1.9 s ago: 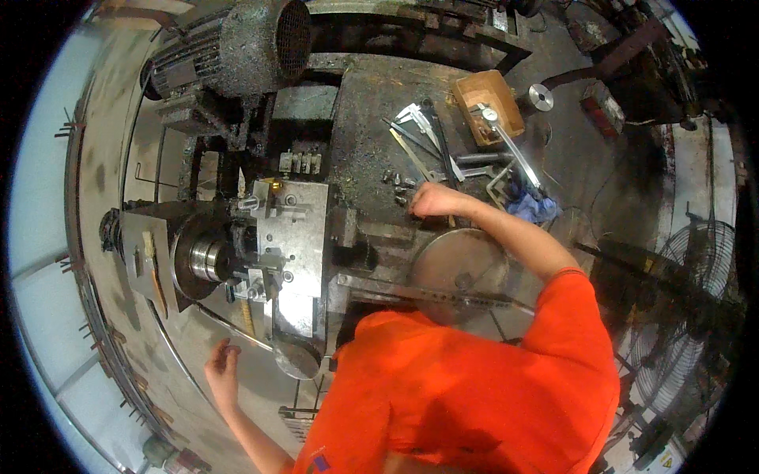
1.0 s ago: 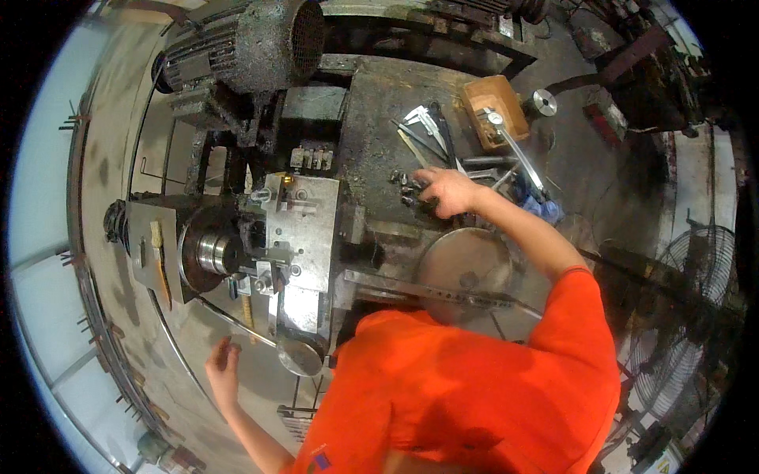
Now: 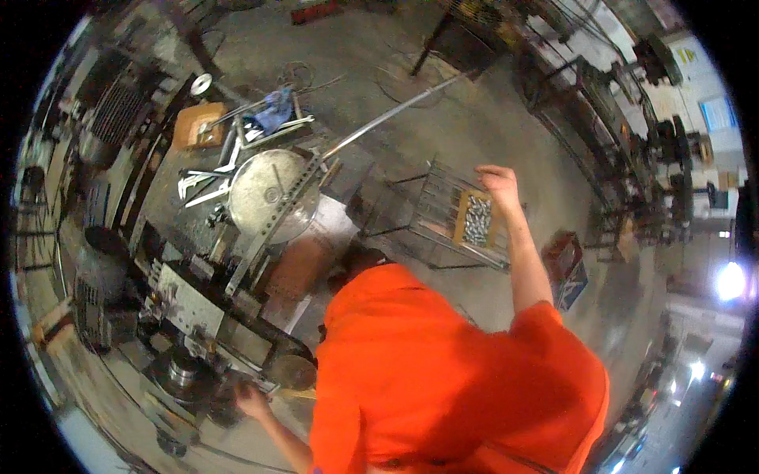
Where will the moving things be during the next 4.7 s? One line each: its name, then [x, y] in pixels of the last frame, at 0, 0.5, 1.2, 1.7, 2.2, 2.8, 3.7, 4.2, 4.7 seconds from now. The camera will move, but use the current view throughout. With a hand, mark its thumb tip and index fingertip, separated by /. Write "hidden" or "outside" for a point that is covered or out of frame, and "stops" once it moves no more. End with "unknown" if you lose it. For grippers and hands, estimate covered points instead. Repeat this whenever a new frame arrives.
small open cardboard box: [199, 126] [199, 126] [199, 126] [199, 126] [199, 126] [199, 126] [208, 130] [161, 211] [168, 223]
dial caliper: [231, 115] [231, 115] [231, 115] [231, 115] [231, 115] [227, 120] [257, 98] [237, 119] [243, 114]
left hand: [250, 386]/[240, 382] [245, 386]/[235, 384] [247, 379]/[243, 379] [249, 376]/[245, 373] [249, 378]/[243, 373] [228, 391]/[216, 384] [210, 149]/[207, 160] [161, 234]/[157, 236] [171, 241]/[164, 244]
right hand: [480, 180]/[475, 172] [464, 221]/[465, 206] [467, 220]/[468, 202] [471, 214]/[469, 200] [472, 214]/[469, 203] [240, 133]/[236, 125] [268, 100]/[261, 101] [246, 117]/[242, 118] [257, 111]/[253, 112]

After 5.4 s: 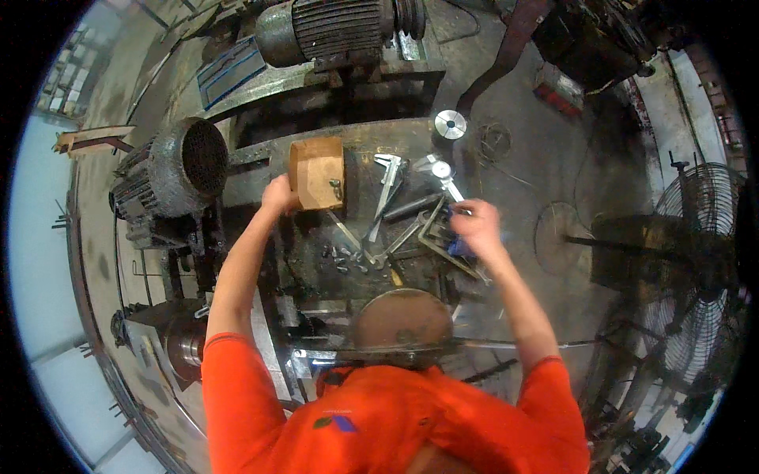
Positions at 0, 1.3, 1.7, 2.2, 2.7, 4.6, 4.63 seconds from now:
small open cardboard box: [317, 173] [331, 189] stops
dial caliper: [452, 188] [441, 203] [433, 208] stops
left hand: [296, 194]/[288, 185] [295, 225]/[289, 196] [365, 411]/[399, 405] [226, 403]/[222, 375] [274, 429]/[276, 412] [259, 436]/[271, 434] [257, 434]/[267, 432]
right hand: [455, 218]/[455, 208] [462, 258]/[462, 238] [372, 447]/[368, 436] [492, 435]/[499, 428] [481, 398]/[494, 388] [289, 451]/[269, 443] [285, 452]/[265, 444]

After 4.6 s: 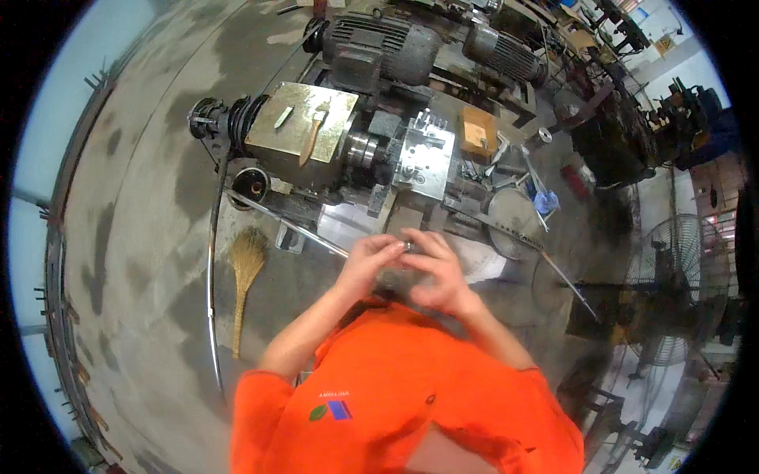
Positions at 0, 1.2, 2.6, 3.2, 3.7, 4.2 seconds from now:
wooden-handled paintbrush: [313, 133] [313, 133] [313, 133] [380, 170] [384, 168] [301, 130]
small metal workpiece: [409, 246] [377, 157] hidden hidden hidden hidden
long bent steel clamping lever: [212, 267] [212, 259] [185, 249] stops
left hand: [401, 246]/[406, 253] [203, 308]/[192, 296] [297, 165]/[282, 142] [373, 186]/[375, 173] [380, 182]/[381, 174] [303, 155]/[296, 136]
right hand: [419, 283]/[405, 262] [382, 167]/[387, 165] [414, 204]/[416, 195] [485, 271]/[486, 265] [489, 280]/[489, 273] [488, 284]/[489, 278]

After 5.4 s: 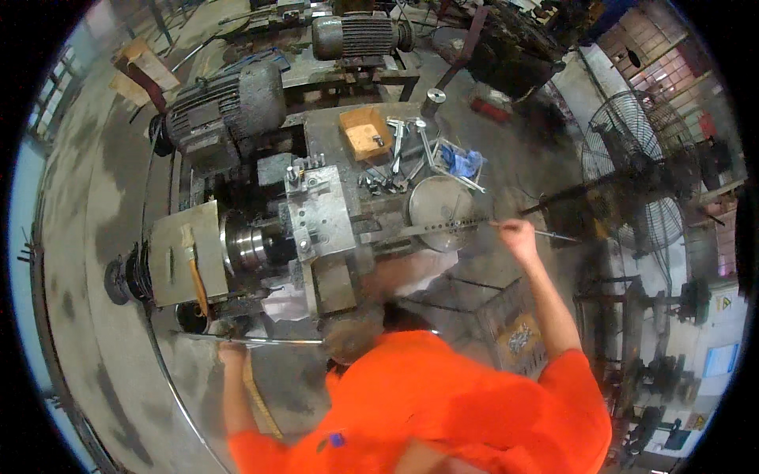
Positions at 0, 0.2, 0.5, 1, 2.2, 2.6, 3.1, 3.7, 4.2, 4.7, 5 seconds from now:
dial caliper: [426, 145] [426, 145] [428, 134] [432, 122] [384, 140] stops
steel cross-slide lever with round hub: [267, 341] [267, 341] [267, 341] [267, 341] [262, 342] [256, 351] [265, 357] stops
long perforated steel feed lever: [477, 223] [477, 223] [477, 223] [477, 223] [481, 222] [477, 235] [485, 245] stops
steel lathe tool slide: [320, 213] [320, 213] [320, 213] [320, 213] [320, 213] [312, 220] [311, 229] stops
left hand: [239, 342]/[237, 341] [227, 354]/[225, 351] [247, 373]/[239, 369] [275, 395]/[271, 392] [215, 330]/[224, 332] [219, 334]/[218, 333] [214, 345]/[218, 340] [210, 343]/[213, 333] stops
right hand: [502, 232]/[500, 228] [484, 185]/[483, 182] [419, 165]/[419, 159] [424, 137]/[428, 137] [513, 229]/[513, 209] [542, 257]/[545, 250] [538, 311]/[541, 310] [522, 337]/[526, 334] [516, 341]/[523, 343] [515, 343]/[522, 348] [514, 343]/[521, 342]

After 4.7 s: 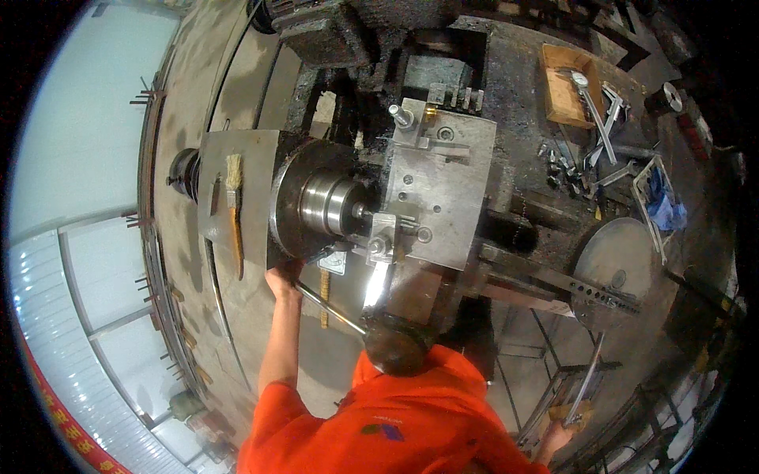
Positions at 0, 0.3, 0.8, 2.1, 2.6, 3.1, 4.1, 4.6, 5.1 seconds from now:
long perforated steel feed lever: [618, 303] [617, 303] [618, 305] [619, 303] [619, 302] [619, 303] [620, 302] [620, 298] [627, 286]
steel lathe tool slide: [439, 191] [438, 191] [438, 191] [439, 190] [439, 190] [437, 190] [436, 189] [433, 187] [451, 201]
right hand: [560, 419]/[560, 426] [559, 420]/[565, 423] [559, 417]/[558, 428] [553, 422]/[550, 428] [547, 422]/[546, 429] [543, 422]/[541, 428] [533, 423]/[532, 428] [570, 402]/[583, 394] [676, 317]/[692, 301]

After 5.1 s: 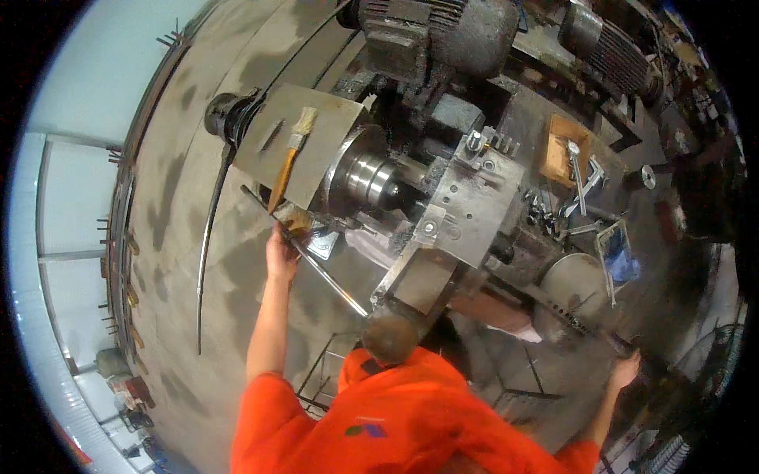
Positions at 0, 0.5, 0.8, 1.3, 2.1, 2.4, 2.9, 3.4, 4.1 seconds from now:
dial caliper: [579, 177] [579, 177] [579, 177] [579, 177] [579, 177] [579, 177] [579, 177] [572, 173] [596, 195]
small metal workpiece: [393, 190] hidden hidden hidden hidden hidden [545, 245] [515, 281] [488, 285]
long bent steel clamping lever: [206, 243] [206, 243] [206, 243] [206, 243] [231, 237] [222, 309] stops
long perforated steel feed lever: [579, 325] [594, 336] stops
left hand: [280, 223]/[291, 223] [325, 236]/[322, 232] [328, 242]/[327, 244] [274, 228]/[270, 220] [231, 305]/[228, 305] [435, 244]/[434, 233] [525, 245]/[529, 237] [496, 273]/[512, 262] [473, 272]/[493, 272]
right hand: [621, 362]/[637, 349] [527, 402]/[533, 396] [531, 406]/[537, 399] [461, 245]/[459, 218] [443, 191]/[445, 184] [496, 276]/[499, 259] [565, 286]/[561, 267] [575, 185]/[566, 188] [619, 211]/[612, 204]

